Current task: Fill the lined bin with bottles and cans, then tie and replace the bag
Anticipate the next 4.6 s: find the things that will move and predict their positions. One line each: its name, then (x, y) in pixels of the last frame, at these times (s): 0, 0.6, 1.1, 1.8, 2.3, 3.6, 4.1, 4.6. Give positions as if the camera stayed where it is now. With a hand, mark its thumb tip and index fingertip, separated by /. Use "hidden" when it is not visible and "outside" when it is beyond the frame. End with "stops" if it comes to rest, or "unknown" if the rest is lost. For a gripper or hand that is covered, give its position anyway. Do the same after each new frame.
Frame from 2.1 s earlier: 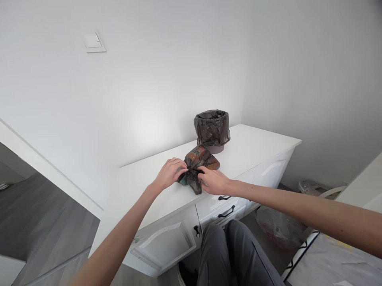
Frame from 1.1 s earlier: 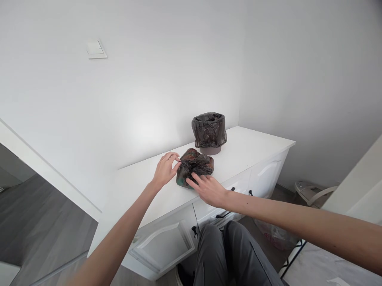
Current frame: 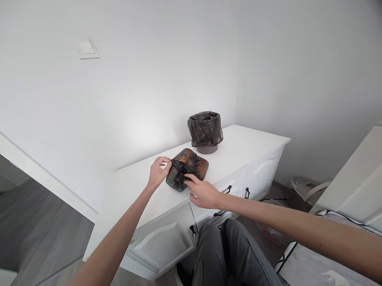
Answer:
dark translucent plastic bag: (187, 168) (181, 172) (178, 176) (176, 179) stops
left hand: (170, 162)/(170, 164) (159, 159)/(159, 161) (159, 173)/(156, 170) (154, 198)/(155, 200) (158, 206)/(159, 217) unknown
right hand: (193, 194)/(185, 184) (203, 203)/(190, 199) (200, 203)/(193, 202) (190, 212)/(182, 211) (206, 168)/(202, 165) (214, 164)/(213, 164) stops

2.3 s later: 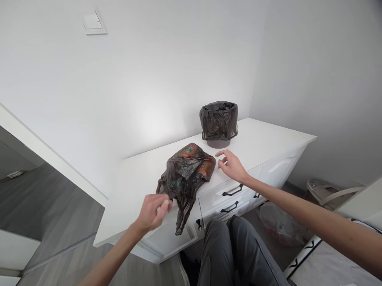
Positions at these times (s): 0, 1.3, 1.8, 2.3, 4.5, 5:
right hand: (220, 162)/(215, 158) (226, 158)/(224, 158) (226, 159)/(223, 159) stops

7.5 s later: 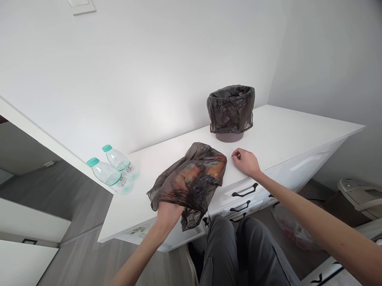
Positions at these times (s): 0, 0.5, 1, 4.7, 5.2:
dark translucent plastic bag: (191, 180) (191, 180) (191, 180) (210, 179) (211, 181)
orange soda can: hidden (214, 168) (214, 168) (108, 240) (99, 221)
right hand: (236, 157)/(233, 158) (236, 158)/(233, 159) (236, 158)/(233, 159) (236, 147)/(236, 149) (235, 148)/(235, 151)

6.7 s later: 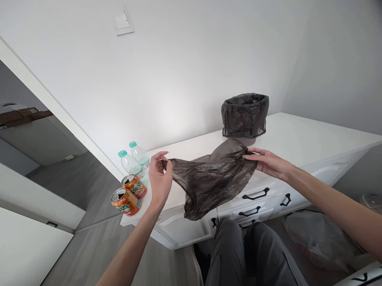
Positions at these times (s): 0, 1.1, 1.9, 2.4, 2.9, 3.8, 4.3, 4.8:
dark translucent plastic bag: (212, 178) (213, 180) (209, 185) (200, 175) (209, 176) (208, 181) (203, 183) (209, 181)
left hand: (173, 162)/(169, 154) (195, 182)/(197, 172) (187, 195)/(194, 191) (221, 182)/(221, 166) (200, 171)/(198, 163) (211, 203)/(213, 206) (199, 185)/(205, 181) (209, 184)/(213, 172)
right hand: (243, 158)/(243, 154) (246, 159)/(248, 146) (249, 184)/(239, 180) (234, 167)/(238, 174) (242, 173)/(246, 179) (204, 166)/(204, 164) (200, 166)/(200, 160) (216, 189)/(214, 202)

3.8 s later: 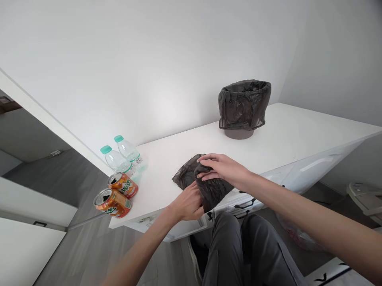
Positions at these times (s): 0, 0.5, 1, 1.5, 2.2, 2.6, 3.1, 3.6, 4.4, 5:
dark translucent plastic bag: (204, 180) (198, 182) (205, 179) (197, 180) (193, 178) (193, 176) (195, 176) (201, 173) (267, 145) (267, 148)
left hand: (207, 203)/(209, 206) (194, 185)/(201, 181) (205, 182)/(209, 169) (185, 175)/(191, 170) (199, 183)/(201, 174) (203, 186)/(199, 169) (206, 189)/(199, 170) (173, 173)/(173, 164) (186, 174)/(180, 166) (189, 176)/(180, 163)
right hand: (200, 164)/(199, 161) (195, 163)/(195, 157) (213, 189)/(211, 202) (199, 171)/(196, 183) (195, 163)/(190, 162) (197, 166)/(195, 161) (198, 167)/(195, 159) (185, 180)/(186, 168) (253, 149)/(256, 138) (227, 165)/(222, 154)

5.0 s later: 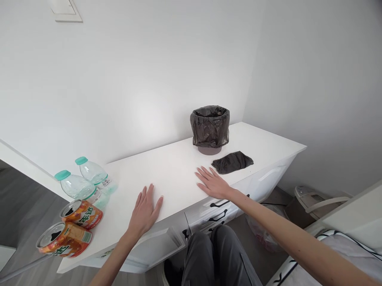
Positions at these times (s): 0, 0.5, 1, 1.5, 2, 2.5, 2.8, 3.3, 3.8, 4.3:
left hand: (162, 199)/(154, 185) (160, 200)/(155, 186) (160, 201)/(153, 189) (158, 203)/(154, 191) (159, 204)/(155, 193) (157, 207)/(153, 193) (158, 208)/(154, 193) (159, 206)/(156, 190) stops
right hand: (198, 185)/(195, 173) (198, 186)/(195, 174) (198, 187)/(194, 175) (196, 189)/(193, 178) (198, 183)/(199, 174) (196, 186)/(196, 174) (200, 187)/(198, 175) (199, 186)/(198, 174) (199, 174)/(195, 165) (201, 126)/(203, 118)

